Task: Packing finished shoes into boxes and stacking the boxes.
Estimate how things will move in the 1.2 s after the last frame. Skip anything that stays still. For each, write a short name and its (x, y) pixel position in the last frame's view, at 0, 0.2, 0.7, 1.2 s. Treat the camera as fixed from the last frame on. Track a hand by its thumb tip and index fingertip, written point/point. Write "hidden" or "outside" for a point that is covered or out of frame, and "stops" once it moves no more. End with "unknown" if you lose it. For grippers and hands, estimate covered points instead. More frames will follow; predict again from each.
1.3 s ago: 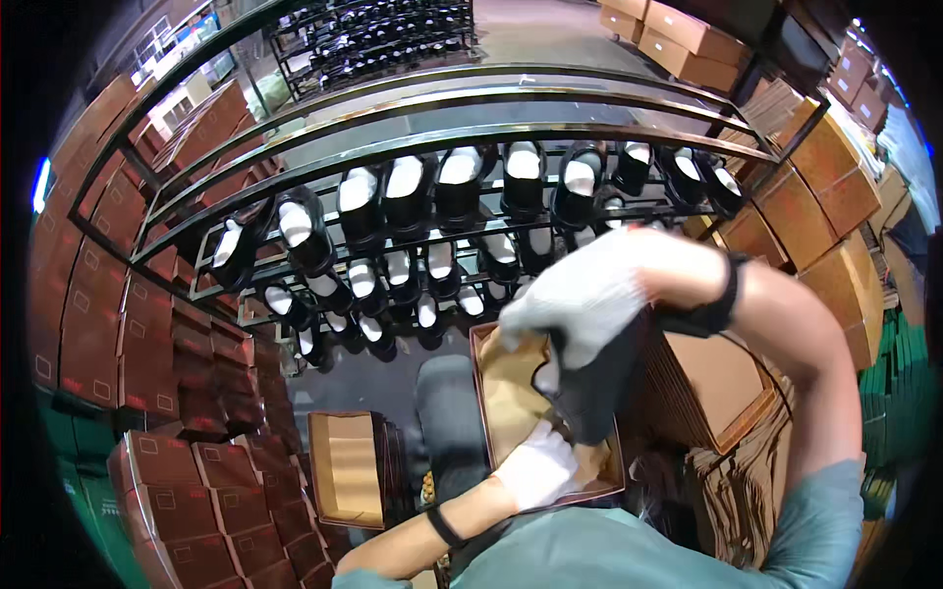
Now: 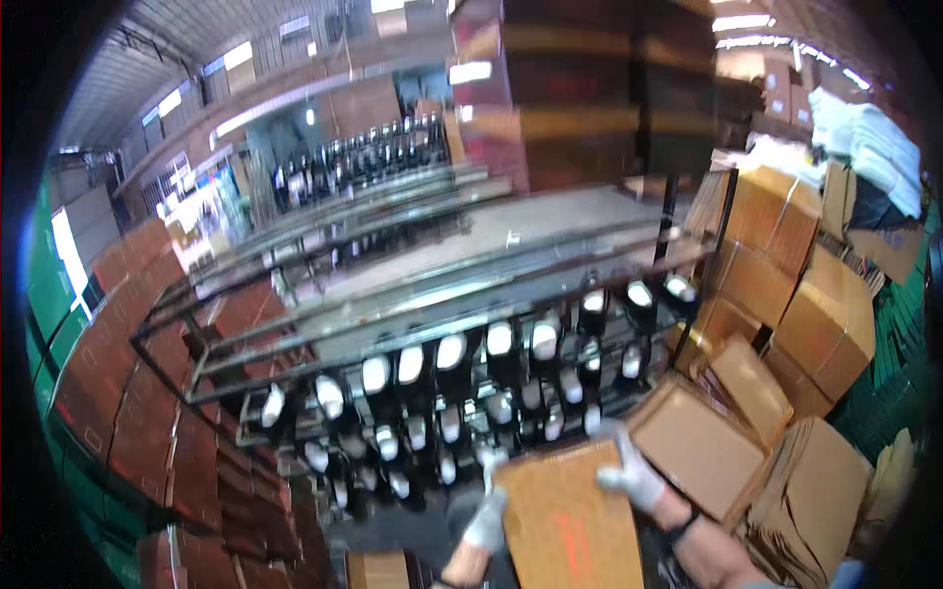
brown shoe box: (572, 533) (569, 520) outside outside
yellow patterned box lid: (572, 527) (574, 515) outside outside
left hand: (513, 482)/(520, 469) (517, 487)/(512, 470) (538, 88)/(484, 22) outside
right hand: (596, 482)/(603, 427) (601, 475)/(608, 441) (748, 109)/(728, 36) (698, 125)/(680, 101)

